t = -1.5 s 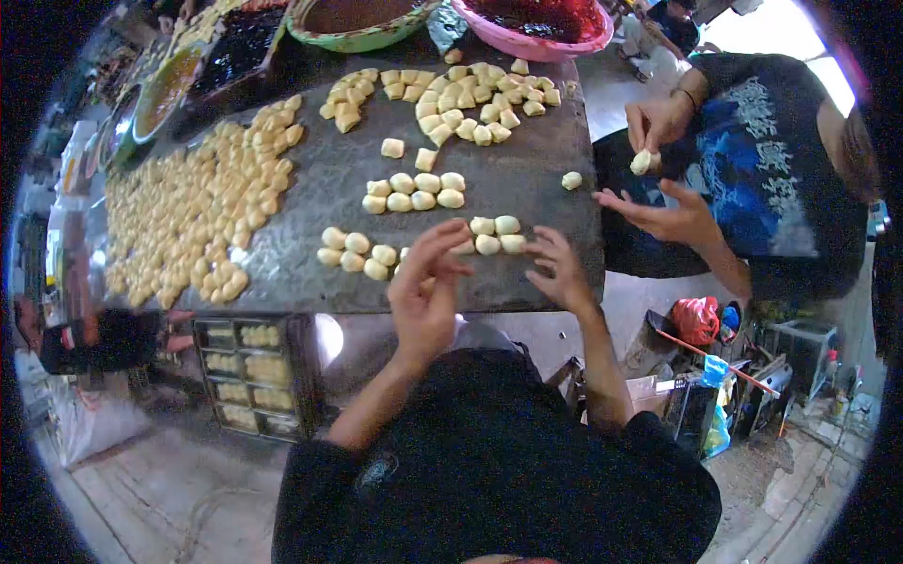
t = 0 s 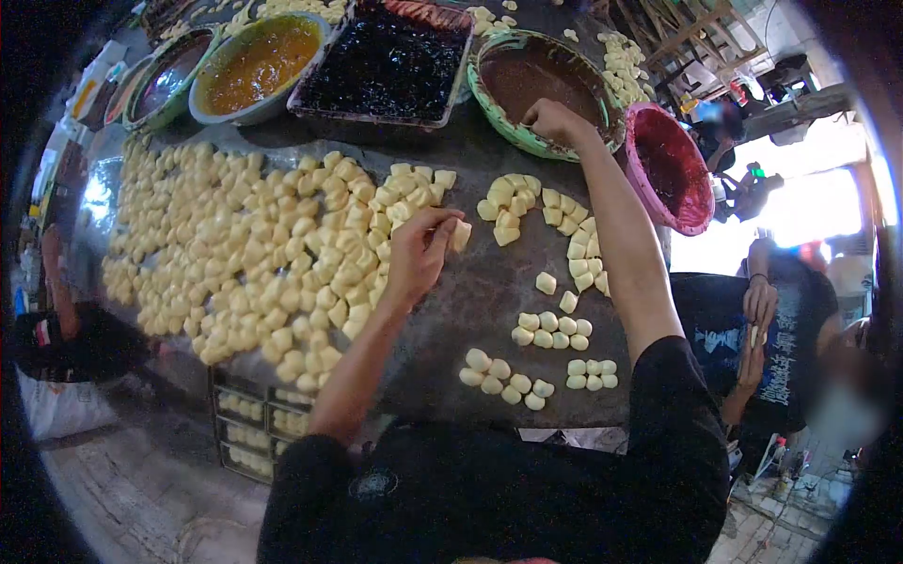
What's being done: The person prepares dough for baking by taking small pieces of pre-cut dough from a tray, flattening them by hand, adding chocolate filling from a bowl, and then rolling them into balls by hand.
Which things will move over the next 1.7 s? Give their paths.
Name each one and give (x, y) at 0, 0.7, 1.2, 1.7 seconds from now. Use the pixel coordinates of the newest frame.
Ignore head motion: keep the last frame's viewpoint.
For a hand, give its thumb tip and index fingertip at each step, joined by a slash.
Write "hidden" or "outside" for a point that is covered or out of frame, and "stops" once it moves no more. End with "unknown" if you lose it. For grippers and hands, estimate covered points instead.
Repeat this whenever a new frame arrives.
small pale dough piece: (460, 235) (545, 344) (597, 462) (558, 532)
left hand: (452, 221)/(457, 222) (516, 331)/(526, 332) (585, 477)/(587, 465) (548, 542)/(556, 543)
right hand: (533, 127)/(525, 120) (562, 365)/(553, 334) (616, 438)/(604, 442) (565, 521)/(562, 513)

